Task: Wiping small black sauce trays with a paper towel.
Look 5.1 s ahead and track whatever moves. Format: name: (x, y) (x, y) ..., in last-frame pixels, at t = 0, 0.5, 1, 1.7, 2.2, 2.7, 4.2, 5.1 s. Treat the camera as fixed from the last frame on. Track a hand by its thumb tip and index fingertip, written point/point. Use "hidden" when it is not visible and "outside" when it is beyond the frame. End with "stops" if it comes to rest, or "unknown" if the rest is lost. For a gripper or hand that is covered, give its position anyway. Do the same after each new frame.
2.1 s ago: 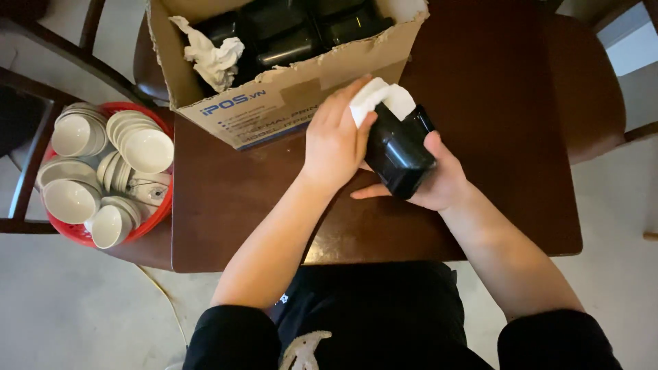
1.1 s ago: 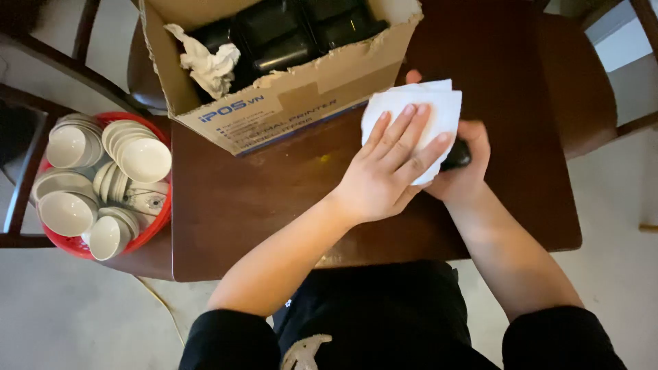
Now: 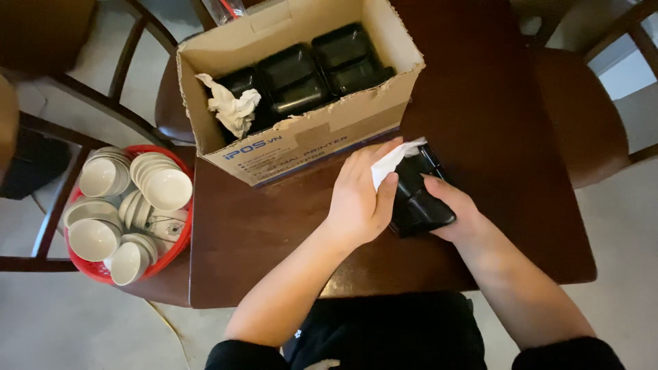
white paper towel: (393, 161) (403, 201) (422, 182) (384, 161) (425, 177) (412, 190) (421, 183) (407, 178)
black divided sauce tray: (416, 201) (421, 163) (448, 153) (471, 148) (434, 161) (407, 186) (425, 155) (416, 170)
left hand: (394, 176)/(396, 142) (407, 210)/(410, 193) (424, 209)/(440, 171) (372, 163)/(389, 151) (422, 211)/(446, 173) (410, 196)/(419, 180) (418, 194)/(428, 172) (406, 189)/(400, 169)
right hand: (431, 178)/(399, 176) (473, 147)/(394, 138) (503, 151)/(440, 116) (512, 154)/(473, 110) (487, 148)/(414, 142) (449, 149)/(384, 156) (454, 178)/(422, 123) (426, 212)/(414, 139)

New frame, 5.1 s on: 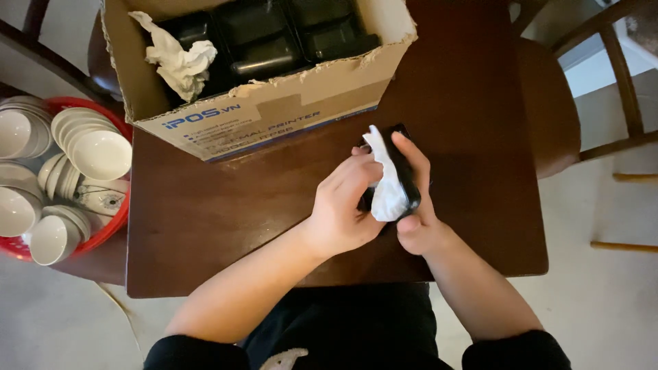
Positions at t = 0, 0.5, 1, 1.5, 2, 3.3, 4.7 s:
white paper towel: (388, 183) (397, 215) (356, 164) (368, 164) (366, 177) (404, 184) (399, 174)
black divided sauce tray: (399, 177) (422, 193) (453, 168) (458, 203) (428, 172) (409, 221) (396, 198)
left hand: (386, 195)/(382, 175) (390, 226)/(418, 205) (353, 162)/(365, 151) (359, 151)/(374, 145) (388, 183)/(394, 167) (398, 211)/(384, 145) (394, 203)/(399, 142)
right hand: (408, 228)/(399, 138) (388, 244)/(434, 167) (452, 223)/(473, 124) (547, 219)/(453, 135) (483, 173)/(470, 126) (445, 210)/(395, 163) (437, 180)/(389, 175)

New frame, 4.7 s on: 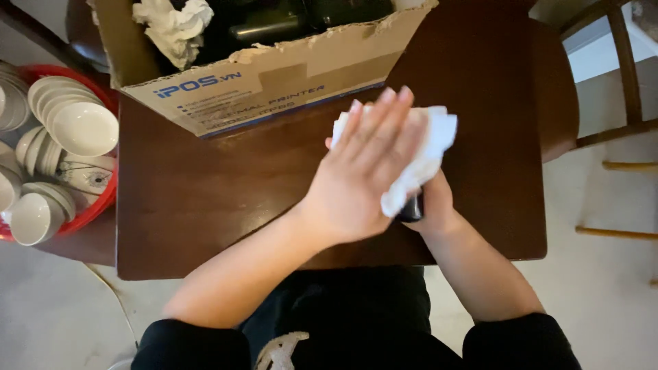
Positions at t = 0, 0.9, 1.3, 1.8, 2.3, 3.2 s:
white paper towel: (416, 152) (442, 191) (401, 125) (440, 184) (388, 131) (463, 270)
black divided sauce tray: (403, 180) (410, 138) (405, 168) (434, 126) (388, 189) (450, 219)
black divided sauce tray: (432, 157) (432, 157) (432, 157) (432, 157) (432, 157) (445, 147)
left hand: (408, 183)/(420, 117) (430, 209)/(458, 167) (402, 153)/(388, 88) (430, 195)/(456, 156) (393, 161)/(376, 87) (450, 269)/(453, 253)
right hand: (447, 163)/(398, 156) (465, 117)/(417, 94) (444, 135)/(398, 116) (481, 109)/(424, 88) (410, 147)/(372, 140) (418, 144)/(435, 102)

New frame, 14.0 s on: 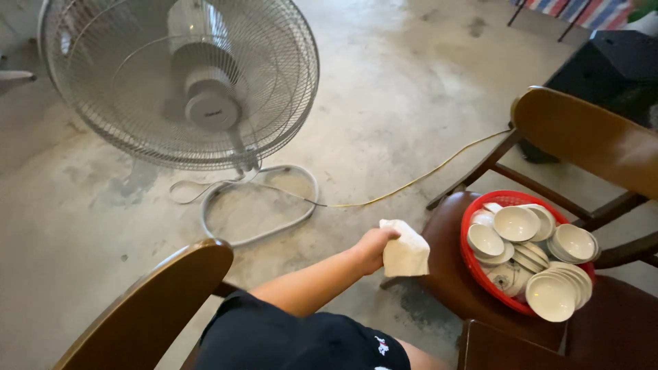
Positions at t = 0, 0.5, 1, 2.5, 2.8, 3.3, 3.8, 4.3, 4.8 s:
white paper towel: (405, 250) (433, 253) outside outside outside outside outside outside outside
left hand: (398, 234)/(408, 233) (430, 242)/(440, 240) outside outside outside outside outside outside outside

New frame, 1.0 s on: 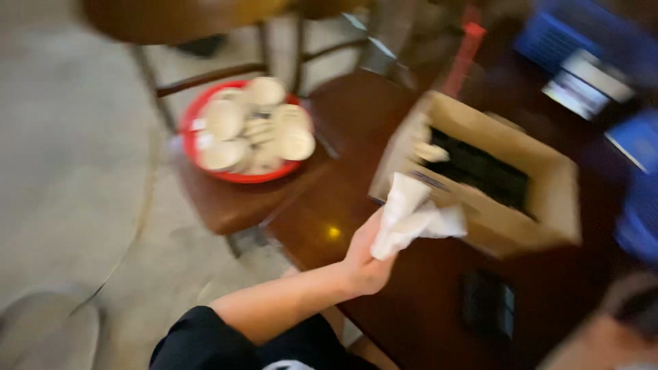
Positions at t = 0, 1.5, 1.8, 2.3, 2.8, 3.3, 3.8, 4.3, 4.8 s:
white paper towel: (411, 216) (559, 364) (555, 349) (514, 288) (505, 287) (533, 267) (556, 307) (567, 304) (565, 303)
black divided sauce tray: hidden (614, 320) (610, 329) (592, 325) (571, 322) (549, 319) (525, 330) (559, 343) (537, 343)
left hand: (398, 235)/(408, 208) (531, 352)/(574, 338) (522, 345)/(566, 331) (495, 272)/(512, 246) (488, 270)/(507, 247) (508, 259)/(529, 236) (532, 328)/(581, 312) (525, 331)/(568, 305) (529, 330)/(571, 305)

